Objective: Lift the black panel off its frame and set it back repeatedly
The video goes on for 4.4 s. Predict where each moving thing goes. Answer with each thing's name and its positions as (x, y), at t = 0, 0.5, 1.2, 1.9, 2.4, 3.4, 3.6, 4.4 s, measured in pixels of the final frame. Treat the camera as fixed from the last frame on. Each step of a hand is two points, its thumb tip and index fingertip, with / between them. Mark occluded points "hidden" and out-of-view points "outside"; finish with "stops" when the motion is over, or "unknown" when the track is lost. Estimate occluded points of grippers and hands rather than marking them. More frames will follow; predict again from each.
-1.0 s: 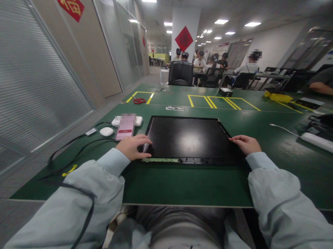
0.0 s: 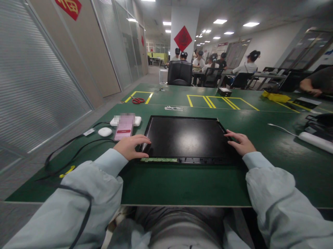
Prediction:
black flat display panel: (188, 136) (188, 136) (188, 136) (189, 136) (188, 135) (187, 133) (187, 132) (187, 128)
left hand: (148, 154)/(150, 144) (148, 154)/(150, 146) (145, 140)/(147, 136) (144, 143)/(147, 131) (147, 139)/(142, 131) (151, 135)/(149, 132) (147, 135)/(151, 132) (151, 141)/(152, 128)

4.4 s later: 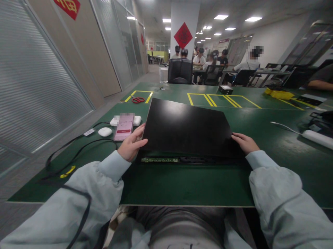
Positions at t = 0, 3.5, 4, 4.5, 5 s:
black flat display panel: (188, 127) hidden (227, 122) (212, 126) (198, 130)
left hand: (151, 140)/(152, 127) (156, 154)/(156, 142) (156, 153)/(154, 139) (155, 152)/(152, 134) (155, 152)/(151, 132)

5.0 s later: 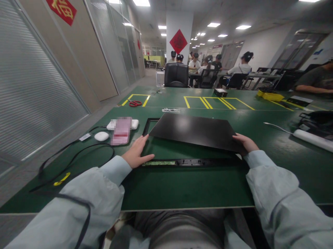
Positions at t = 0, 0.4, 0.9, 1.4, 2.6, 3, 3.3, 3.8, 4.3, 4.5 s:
black flat display panel: (196, 131) (195, 133) (196, 135) (192, 133) (172, 131) (168, 130) (177, 133) (182, 135) (184, 137) (184, 137)
left hand: (154, 155)/(149, 135) (153, 152)/(145, 132) (150, 145)/(144, 132) (151, 146)/(146, 133) (133, 131)/(133, 123) (127, 129)/(128, 121) (138, 133)/(138, 127) (146, 135)/(146, 130) (148, 139)/(149, 134) (148, 139)/(149, 134)
right hand: (230, 137)/(229, 132) (231, 139)/(229, 133) (230, 138)/(227, 130) (229, 137)/(226, 127) (234, 132)/(225, 127) (237, 132)/(227, 125) (238, 131)/(230, 128) (236, 133)/(231, 131) (236, 134)/(234, 133) (233, 135)/(233, 133)

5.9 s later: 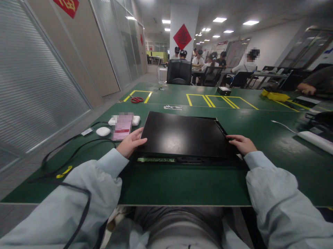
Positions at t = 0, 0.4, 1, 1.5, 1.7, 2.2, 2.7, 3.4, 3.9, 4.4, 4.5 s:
left hand: (148, 139)/(148, 127) (147, 138)/(147, 130) (146, 136)/(150, 128) (149, 141)/(151, 128) (148, 139)/(150, 127) (148, 141)/(152, 129) (148, 141)/(151, 131) (150, 142)/(152, 132) (150, 140)/(149, 130) (150, 143)/(148, 136) (150, 145)/(148, 138)

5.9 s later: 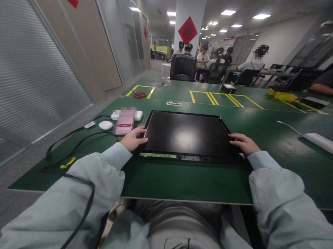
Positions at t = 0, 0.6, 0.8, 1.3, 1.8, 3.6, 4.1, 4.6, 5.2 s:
left hand: (151, 140)/(148, 134) (150, 141)/(148, 134) (151, 141)/(148, 134) (150, 140)/(148, 133) (151, 145)/(149, 128) (151, 149)/(153, 132) (151, 150)/(153, 132) (149, 139)/(147, 127) (153, 147)/(149, 131)

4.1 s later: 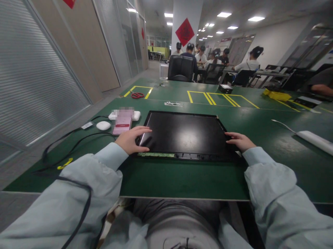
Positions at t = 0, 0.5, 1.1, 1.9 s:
left hand: (150, 149)/(151, 132) (148, 139)/(146, 127) (152, 147)/(148, 131) (145, 132)/(142, 125)

